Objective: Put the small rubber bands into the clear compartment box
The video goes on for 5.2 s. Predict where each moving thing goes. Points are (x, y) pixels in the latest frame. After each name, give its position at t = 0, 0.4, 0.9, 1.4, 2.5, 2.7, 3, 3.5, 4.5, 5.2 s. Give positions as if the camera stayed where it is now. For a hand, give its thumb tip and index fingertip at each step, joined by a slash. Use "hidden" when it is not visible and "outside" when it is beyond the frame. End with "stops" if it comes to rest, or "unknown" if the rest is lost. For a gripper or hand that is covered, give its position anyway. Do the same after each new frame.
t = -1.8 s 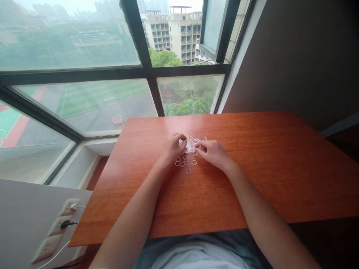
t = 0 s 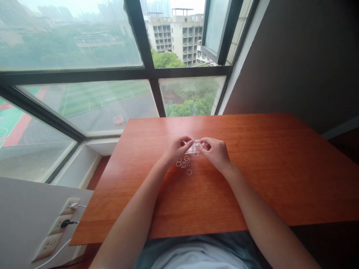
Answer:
white rubber band: (196, 155) (196, 155) (196, 155) (196, 155) hidden hidden (194, 158) (194, 158) (195, 147) (185, 150)
left hand: (194, 142)/(194, 145) (195, 145)/(195, 147) (189, 140)/(189, 141) (184, 139)/(185, 138) (182, 140)/(184, 139) (183, 141)/(185, 140) (183, 141)/(185, 141) (183, 141)/(186, 141) (187, 142)/(187, 144) (182, 142)/(183, 143)
right hand: (200, 145)/(200, 145) (200, 144)/(200, 144) (200, 144)/(199, 144) (200, 145)/(199, 145) (198, 154)/(196, 155) (198, 154)/(196, 154) (197, 159)/(195, 160) (197, 159)/(197, 161) (198, 149)/(196, 150) (195, 154)/(193, 154)

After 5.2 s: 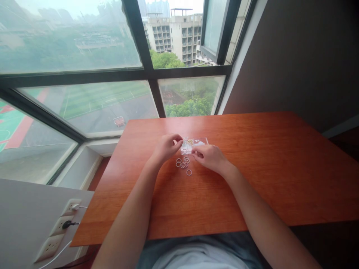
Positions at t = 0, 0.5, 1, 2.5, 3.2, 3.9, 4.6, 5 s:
white rubber band: (183, 165) (183, 165) (183, 165) (183, 165) (185, 164) (191, 150) stops
left hand: (182, 142)/(183, 143) (181, 141)/(183, 142) (182, 142)/(183, 143) (183, 143)/(183, 145) (183, 143)/(183, 144) (185, 143)/(185, 144) (191, 148)/(190, 151) (190, 148)/(189, 151)
right hand: (194, 155)/(193, 154) (192, 161)/(191, 162) (193, 155)/(192, 156) (194, 151)/(193, 152) (187, 165)/(187, 168) (194, 152)/(191, 151) stops

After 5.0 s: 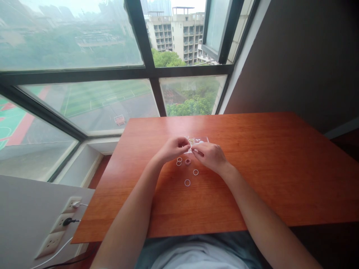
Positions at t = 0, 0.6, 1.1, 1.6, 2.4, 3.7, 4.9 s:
white rubber band: (187, 182) (187, 182) (188, 178) (195, 146) (193, 150) hidden hidden
white rubber band: (196, 172) (196, 172) (196, 172) (196, 172) (196, 172) (194, 172) (197, 156)
left hand: (191, 147)/(189, 150) (184, 143)/(184, 144) (184, 141)/(185, 142) (187, 143)/(188, 144) (190, 144)/(190, 146) (185, 142)/(186, 143) (189, 145)/(189, 145)
right hand: (195, 151)/(192, 150) (194, 155)/(191, 154) (190, 175)/(190, 179) (196, 149)/(195, 149) (195, 153)/(194, 151) (196, 170)/(196, 172) (199, 157)/(198, 158)

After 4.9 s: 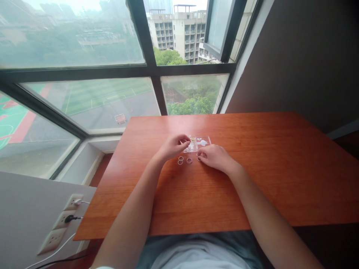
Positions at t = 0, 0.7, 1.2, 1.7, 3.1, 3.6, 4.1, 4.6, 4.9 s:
white rubber band: (199, 155) (195, 146) hidden hidden hidden hidden hidden hidden hidden
white rubber band: (180, 162) (180, 162) (180, 162) (180, 162) (180, 162) (180, 162) (180, 162) (192, 169) (192, 167)
white rubber band: (181, 158) (181, 158) (181, 158) (181, 158) (192, 147) hidden hidden hidden hidden
left hand: (191, 143)/(191, 144) (196, 145)/(195, 148) (186, 143)/(186, 145) (184, 141)/(185, 141) (194, 145)/(193, 148) (183, 141)/(183, 143) (183, 141)/(185, 141) stops
right hand: (201, 157)/(199, 157) (199, 149)/(197, 149) (198, 150)/(196, 150) (189, 160)/(185, 160) (196, 149)/(192, 148) (194, 152)/(192, 152) (194, 165)/(190, 167) (195, 167)/(193, 169) (194, 164)/(194, 165)

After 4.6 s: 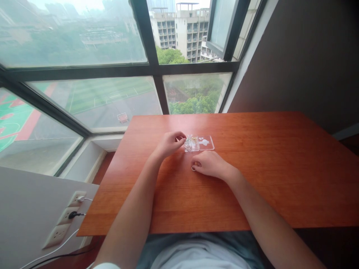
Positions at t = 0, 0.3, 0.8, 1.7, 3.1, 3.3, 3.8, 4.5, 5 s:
white rubber band: (194, 168) (193, 166) (196, 147) hidden hidden hidden hidden hidden hidden
left hand: (186, 140)/(187, 140) (186, 140)/(187, 140) (190, 142)/(190, 142) (193, 143)/(192, 145) (186, 141)/(187, 142) (186, 142)/(187, 142) (190, 142)/(190, 143) stops
right hand: (196, 167)/(194, 169) (195, 164)/(195, 165) (199, 148)/(198, 148) (202, 144)/(200, 144) (199, 160)/(196, 161) (199, 158)/(196, 159) (200, 148)/(198, 147) (202, 148)/(201, 147) (201, 159)/(197, 160)

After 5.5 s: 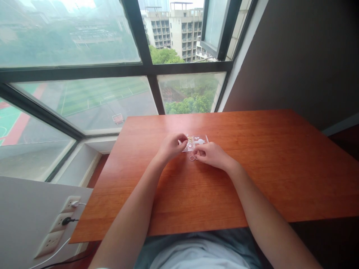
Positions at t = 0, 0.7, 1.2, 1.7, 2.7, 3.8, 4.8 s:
pink rubber band: (192, 158) (192, 158) (192, 158) (193, 158) (193, 155) (191, 146) hidden
left hand: (186, 143)/(188, 143) (195, 146)/(194, 148) (188, 143)/(189, 144) stops
right hand: (197, 155)/(195, 156) (197, 148)/(195, 148) (199, 148)/(196, 148) (196, 160)/(193, 161) (195, 157)/(195, 158) (202, 142)/(200, 142) (200, 155)/(201, 156)

